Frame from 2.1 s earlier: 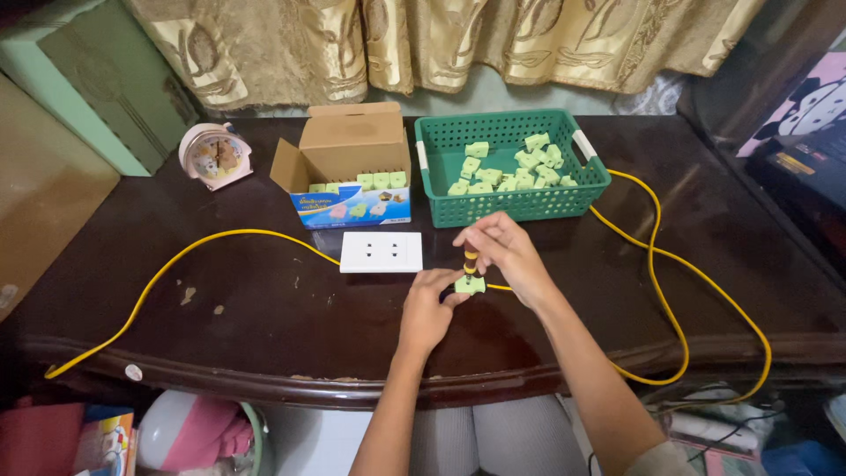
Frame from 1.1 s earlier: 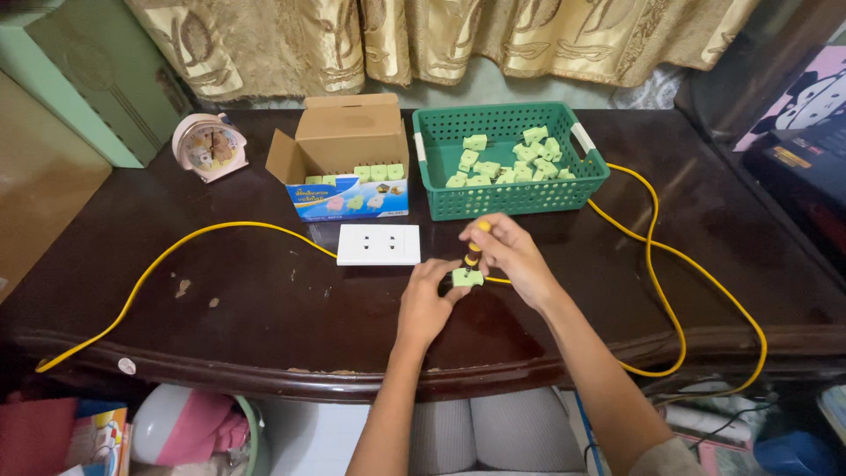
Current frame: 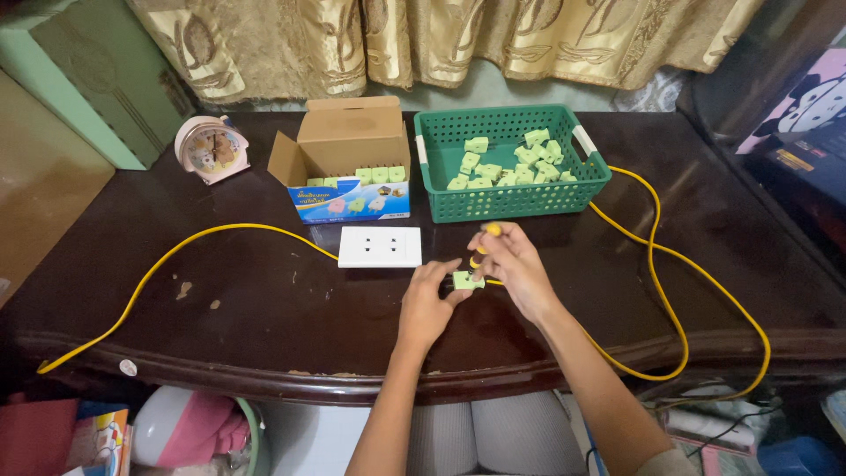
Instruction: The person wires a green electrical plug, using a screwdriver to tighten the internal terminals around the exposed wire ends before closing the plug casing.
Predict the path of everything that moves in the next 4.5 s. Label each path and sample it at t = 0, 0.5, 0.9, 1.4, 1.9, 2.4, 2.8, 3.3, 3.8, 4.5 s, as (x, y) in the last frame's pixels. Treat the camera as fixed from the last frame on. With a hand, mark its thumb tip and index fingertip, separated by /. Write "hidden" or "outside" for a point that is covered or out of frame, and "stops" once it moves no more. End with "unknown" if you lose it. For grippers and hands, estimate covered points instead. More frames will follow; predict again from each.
yellow and maroon screwdriver: (481, 251) (487, 249) (482, 252) (486, 252) (495, 251) (499, 258) (500, 254) (536, 253) stops
green plug casing: (468, 280) (468, 280) (466, 278) (465, 277) (465, 278) (471, 302) (473, 301) (472, 300) stops
left hand: (470, 294)/(460, 263) (469, 293)/(456, 255) (466, 293)/(452, 252) (467, 291)/(451, 252) (465, 291)/(449, 252) (477, 325)/(456, 271) (501, 312)/(476, 274) (495, 308)/(469, 272) (477, 320)/(467, 295) (472, 292)/(467, 283)
right hand: (487, 235)/(480, 227) (491, 234)/(488, 226) (491, 244)/(482, 222) (504, 234)/(481, 225) (505, 235)/(499, 228) (509, 241)/(503, 237) (511, 239)/(506, 236) (551, 249)/(557, 248) (539, 273)/(554, 258) (503, 305)/(505, 308)

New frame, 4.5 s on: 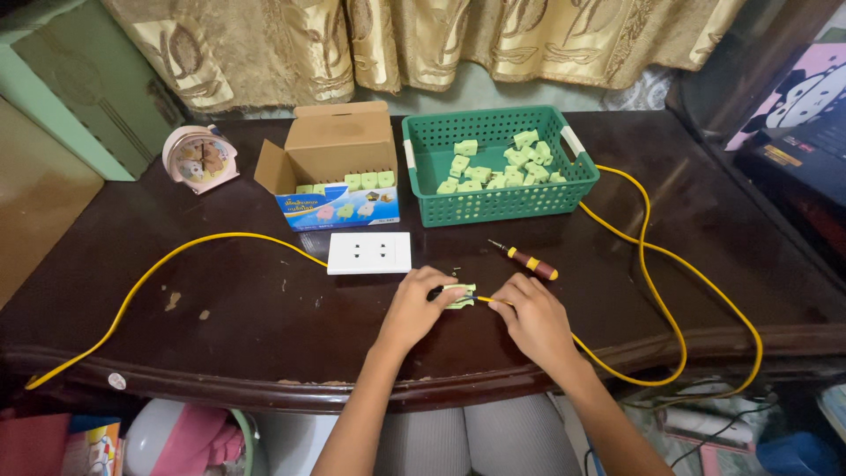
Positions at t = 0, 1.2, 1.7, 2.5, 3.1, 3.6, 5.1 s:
yellow and maroon screwdriver: (525, 259) (525, 259) (525, 259) (517, 265) (473, 278) stops
metal plug prong: hidden (448, 278) (450, 277) (428, 280) (437, 263) stops
metal plug prong: hidden (451, 284) (453, 282) (430, 290) (430, 290) (430, 290) hidden
left hand: (463, 293)/(457, 284) (448, 287)/(446, 274) (452, 283)/(451, 275) (425, 285)/(421, 285) (436, 270)/(435, 262) (440, 271)/(434, 261) (442, 276)/(439, 264)
right hand: (494, 305)/(496, 308) (500, 289)/(498, 286) (493, 287)/(490, 285) (519, 262)/(530, 262) (465, 288)/(476, 271) stops

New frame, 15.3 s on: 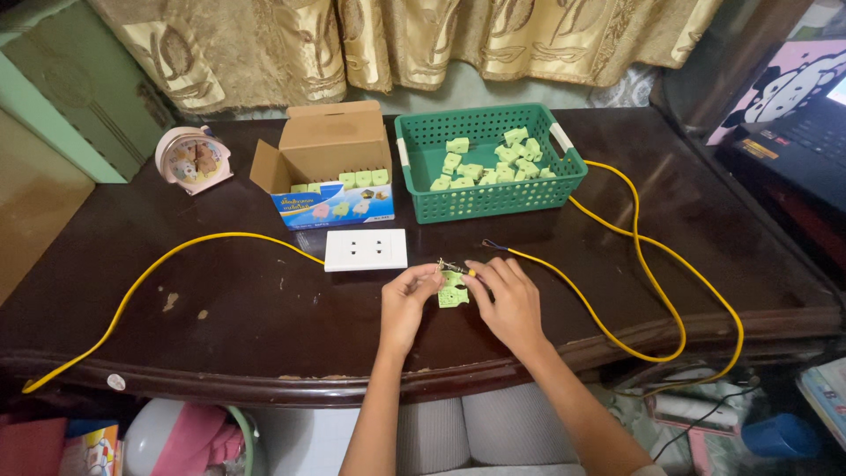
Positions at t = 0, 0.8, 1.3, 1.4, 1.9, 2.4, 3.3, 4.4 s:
metal plug prong: (440, 264) (441, 265) (442, 266) (442, 267) (441, 265) (438, 267) (439, 270) (422, 288)
left hand: (440, 279)/(441, 267) (441, 278)/(442, 267) (443, 281)/(443, 269) (444, 281)/(444, 269) (442, 280)/(442, 268) (441, 280)/(439, 269) (438, 281)/(437, 269) (415, 289)/(414, 292)

